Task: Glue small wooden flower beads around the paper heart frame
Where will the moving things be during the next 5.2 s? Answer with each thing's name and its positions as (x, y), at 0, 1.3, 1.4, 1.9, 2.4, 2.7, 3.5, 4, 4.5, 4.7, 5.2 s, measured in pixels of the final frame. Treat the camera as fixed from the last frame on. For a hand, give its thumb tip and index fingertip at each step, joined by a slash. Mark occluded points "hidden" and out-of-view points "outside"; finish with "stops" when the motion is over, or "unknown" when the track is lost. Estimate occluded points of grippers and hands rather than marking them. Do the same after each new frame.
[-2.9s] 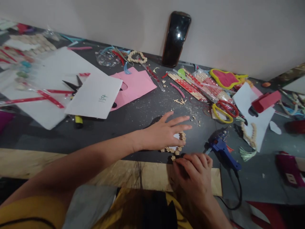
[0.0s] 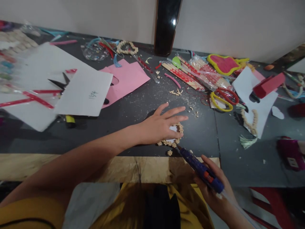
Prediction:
blue hot glue gun: (200, 169) (205, 170) (210, 168) (220, 137) (223, 138) stops
right hand: (196, 173)/(199, 156) (199, 172)/(202, 159) (204, 169)/(210, 155) (222, 145)/(224, 132) (176, 146)/(175, 144) (176, 147)/(176, 146) (181, 148)/(180, 144) (179, 146)/(177, 147) (179, 146)/(178, 146) (181, 146)/(183, 145) (180, 146)/(182, 142)

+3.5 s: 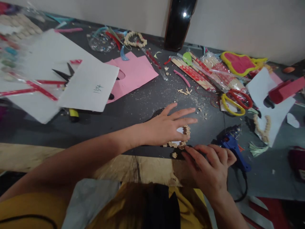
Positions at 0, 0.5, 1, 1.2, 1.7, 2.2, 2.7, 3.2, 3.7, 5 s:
left hand: (175, 134)/(185, 139) (176, 134)/(185, 139) (180, 138)/(186, 140) (179, 136)/(186, 139) (177, 138)/(186, 140) (177, 138)/(186, 139) (178, 136)/(187, 139) (177, 136)/(188, 140) (183, 139)/(186, 138) (170, 138)/(177, 132)
right hand: (187, 151)/(186, 147) (185, 149)/(183, 150) (185, 149)/(184, 149) (187, 149)/(189, 149) (186, 150)/(189, 145) (182, 150)/(182, 145) (202, 147)/(199, 141) (201, 146)/(193, 137) (201, 143)/(189, 135) (190, 153)/(186, 138)

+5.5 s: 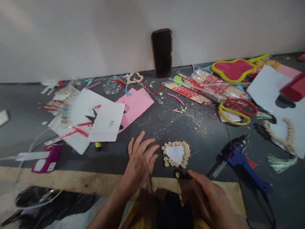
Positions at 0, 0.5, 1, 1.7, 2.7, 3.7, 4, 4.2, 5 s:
wooden flower bead: (177, 174) (177, 174) (177, 174) (177, 174) (177, 176) (193, 135) stops
left hand: (154, 152)/(159, 147) (154, 148)/(163, 140) (151, 158)/(157, 148) (153, 139)/(160, 130) (156, 156)/(162, 149) (163, 147)/(168, 142) (166, 150)/(169, 141) (169, 154)/(170, 142) (162, 147)/(164, 143)
right hand: (197, 183)/(186, 171) (197, 186)/(186, 178) (195, 188)/(189, 186) (229, 206)/(223, 208) (185, 185)/(181, 177) (201, 135)/(198, 127) (180, 144)/(177, 137) (176, 145)/(173, 139) (175, 144)/(172, 141)

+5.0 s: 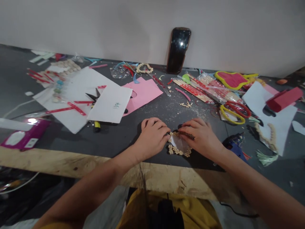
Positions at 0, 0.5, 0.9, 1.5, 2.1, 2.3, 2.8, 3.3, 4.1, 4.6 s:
left hand: (169, 135)/(170, 132) (166, 133)/(168, 134) (167, 135)/(168, 137) (165, 141)/(164, 144) (169, 152)/(165, 148) (170, 150)/(166, 148) (168, 148)/(166, 149) (171, 147)/(167, 149) (168, 143)/(168, 147) (168, 143)/(168, 146)
right hand: (180, 134)/(178, 131) (180, 133)/(178, 132) (180, 134)/(177, 132) (184, 135)/(181, 128) (177, 152)/(176, 148) (177, 153)/(177, 149) (176, 151)/(175, 147) (176, 155)/(176, 150) (172, 147)/(175, 145) (205, 153)/(203, 148)

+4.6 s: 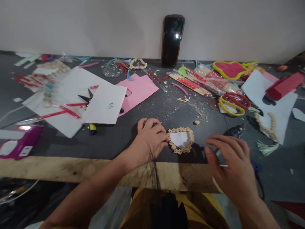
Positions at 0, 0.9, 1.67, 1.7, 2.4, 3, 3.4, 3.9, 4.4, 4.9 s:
left hand: (167, 140)/(167, 143) (180, 154)/(179, 149) (173, 152)/(175, 146) (173, 151)/(175, 146) (172, 148)/(176, 147) (173, 149)/(174, 147) (174, 148)/(175, 147) (179, 150)/(179, 149) (171, 148)/(172, 142) (171, 146)/(170, 146)
right hand: (205, 148)/(203, 143) (201, 166)/(194, 164) (193, 156)/(188, 150) (192, 156)/(187, 150) (185, 154)/(182, 152) (188, 157)/(185, 150) (189, 158)/(184, 154) (192, 162)/(187, 158) (193, 162)/(188, 154) (194, 163)/(187, 159)

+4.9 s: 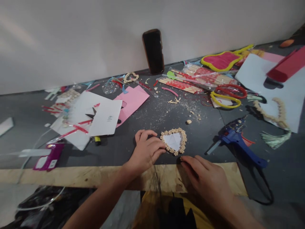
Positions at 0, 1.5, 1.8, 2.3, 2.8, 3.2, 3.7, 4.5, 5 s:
wooden flower bead: (181, 159) (182, 158) (182, 157) (181, 157) (181, 158) (181, 158) (192, 154) (194, 138) (193, 139)
left hand: (164, 148)/(165, 148) (175, 152)/(174, 151) (175, 154)/(175, 151) (177, 153)/(176, 151) (177, 154)/(175, 153) (180, 155)/(175, 152) (176, 154)/(176, 152) (177, 154)/(176, 152) (178, 154)/(177, 153)
right hand: (186, 163)/(182, 159) (186, 161)/(184, 159) (186, 161)/(184, 158) (186, 160)/(184, 158) (187, 161)/(184, 160) (187, 162)/(184, 161) (197, 156)/(194, 154) (197, 136)/(197, 137) (215, 145)/(214, 138)

